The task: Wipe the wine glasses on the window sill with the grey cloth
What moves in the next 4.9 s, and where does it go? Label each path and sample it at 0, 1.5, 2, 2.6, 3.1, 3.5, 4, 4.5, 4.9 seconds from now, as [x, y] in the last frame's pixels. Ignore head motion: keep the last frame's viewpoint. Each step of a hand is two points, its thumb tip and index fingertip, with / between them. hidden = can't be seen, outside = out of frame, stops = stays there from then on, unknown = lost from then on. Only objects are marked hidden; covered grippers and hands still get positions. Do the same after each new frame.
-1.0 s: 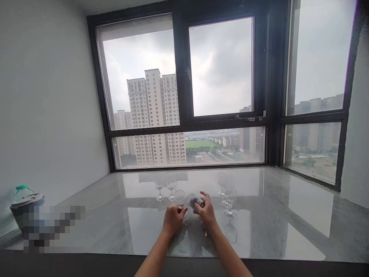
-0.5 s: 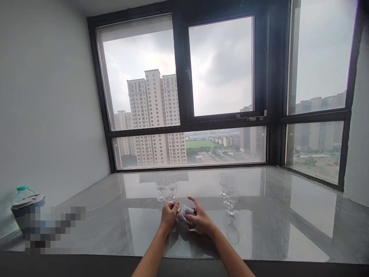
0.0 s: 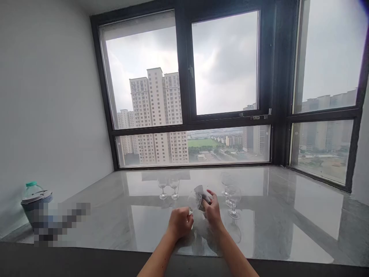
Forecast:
grey cloth: [202, 198] [195, 214] [196, 213] [194, 213] [184, 211] [187, 202] [188, 206] [199, 195] [197, 199]
clear wine glass: [194, 203] [208, 178] [212, 184] stops
clear wine glass: [174, 185] [174, 185] [174, 185] [174, 185] [174, 185] [173, 185] [176, 189] [175, 194] [187, 200]
left hand: [190, 215]/[189, 219] [192, 212]/[189, 203] [192, 211]/[189, 206] [189, 209]/[187, 205] [172, 202]/[173, 197] [176, 195]/[174, 190] [177, 199]/[178, 198] [172, 202]/[175, 197] [177, 203]/[181, 198]
right hand: [200, 198]/[205, 190] [205, 180]/[206, 170] [212, 185]/[210, 177] [198, 185]/[196, 178] [192, 212]/[191, 201] [198, 205]/[194, 193] [194, 214]/[189, 199] [204, 198]/[206, 187] [203, 204]/[200, 190]

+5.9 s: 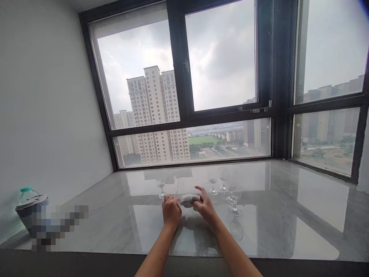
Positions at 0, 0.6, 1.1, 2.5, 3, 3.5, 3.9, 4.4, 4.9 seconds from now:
grey cloth: [190, 201] [188, 203] [193, 201] [192, 223] stops
clear wine glass: [185, 201] [184, 203] [169, 191] [192, 193] [206, 189] [210, 185] [211, 187] stops
left hand: [176, 203]/[180, 201] [177, 204]/[181, 206] [172, 196]/[173, 194] [192, 211]/[190, 199] [191, 210]/[192, 206] stops
right hand: [195, 204]/[194, 188] [194, 206]/[191, 191] [199, 199]/[202, 188] [192, 196]/[202, 182] [204, 190]/[213, 182] [208, 191]/[216, 180] [200, 198]/[199, 194] [202, 200]/[203, 197] [204, 201]/[205, 196]

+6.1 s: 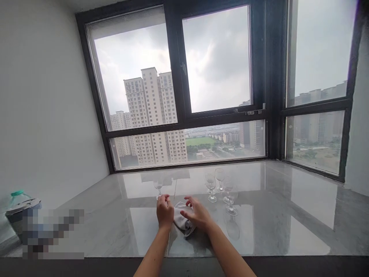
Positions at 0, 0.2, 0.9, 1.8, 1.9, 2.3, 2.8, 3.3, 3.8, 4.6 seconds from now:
grey cloth: [183, 220] [182, 217] [184, 207] [194, 199] [192, 198] [194, 196] [191, 201] [191, 204] [192, 201] [192, 198]
clear wine glass: [159, 186] [159, 186] [159, 188] [183, 200] [182, 201] [182, 202] [180, 202] [182, 205] [185, 202] [181, 200]
left hand: [168, 199]/[170, 197] [163, 199]/[164, 196] [164, 191]/[163, 192] [176, 203]/[177, 202] [176, 204]/[176, 202] [176, 206]/[177, 204] [172, 201]/[173, 201] [174, 201]/[174, 201] [177, 203]/[179, 201] [176, 203]/[179, 202]
right hand: [184, 212]/[185, 199] [187, 221]/[183, 203] [190, 217]/[188, 200] [199, 201]/[203, 190] [196, 201]/[202, 189] [196, 197]/[202, 187] [195, 202]/[195, 189] [194, 208]/[190, 193] [193, 203]/[195, 189] [197, 203]/[196, 187]

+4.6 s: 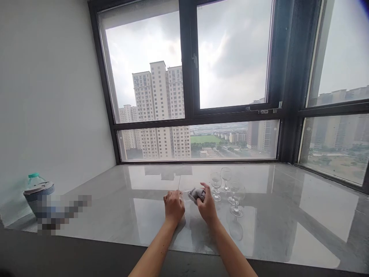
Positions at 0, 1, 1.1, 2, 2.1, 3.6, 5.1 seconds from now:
grey cloth: [197, 194] [187, 215] [187, 215] [187, 215] [187, 215] [227, 232] [275, 216]
clear wine glass: [185, 195] [166, 188] [167, 187] [186, 194] [187, 194] [217, 199] [219, 196]
left hand: [180, 198]/[182, 196] [170, 191]/[170, 193] [171, 192]/[171, 193] [183, 201]/[187, 199] [183, 200]/[186, 195] [179, 197]/[181, 190] [224, 212]/[222, 208]
right hand: [201, 200]/[201, 184] [195, 197]/[194, 190] [197, 198]/[194, 192] [186, 201]/[185, 181] [187, 199]/[186, 181] [233, 237]/[226, 207] [284, 222]/[288, 207]

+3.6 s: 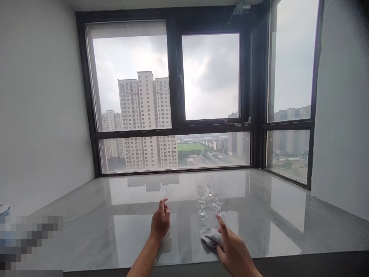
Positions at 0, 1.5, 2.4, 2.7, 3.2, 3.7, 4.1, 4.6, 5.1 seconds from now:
grey cloth: [212, 238] [250, 217] stops
clear wine glass: [202, 206] [204, 203] [150, 193] [143, 189] stops
clear wine glass: [217, 205] [217, 205] [217, 205] [217, 205] [217, 205] [208, 206] [151, 198] [139, 198] [140, 196]
left hand: [166, 208]/[168, 201] [209, 219]/[207, 215] [160, 209]/[155, 204] [152, 205]/[146, 200] [216, 222]/[215, 212] [215, 229]/[213, 216] [153, 211]/[152, 205] [145, 210]/[144, 206] [172, 218]/[166, 210]
right hand: [216, 242]/[210, 213] [257, 221]/[260, 208] [256, 220]/[258, 212] stops

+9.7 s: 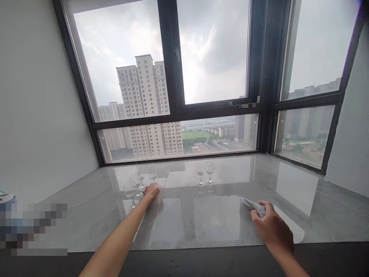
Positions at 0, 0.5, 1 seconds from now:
left hand: [158, 188]/[158, 187] [184, 195]/[185, 186] [203, 190]/[201, 177]

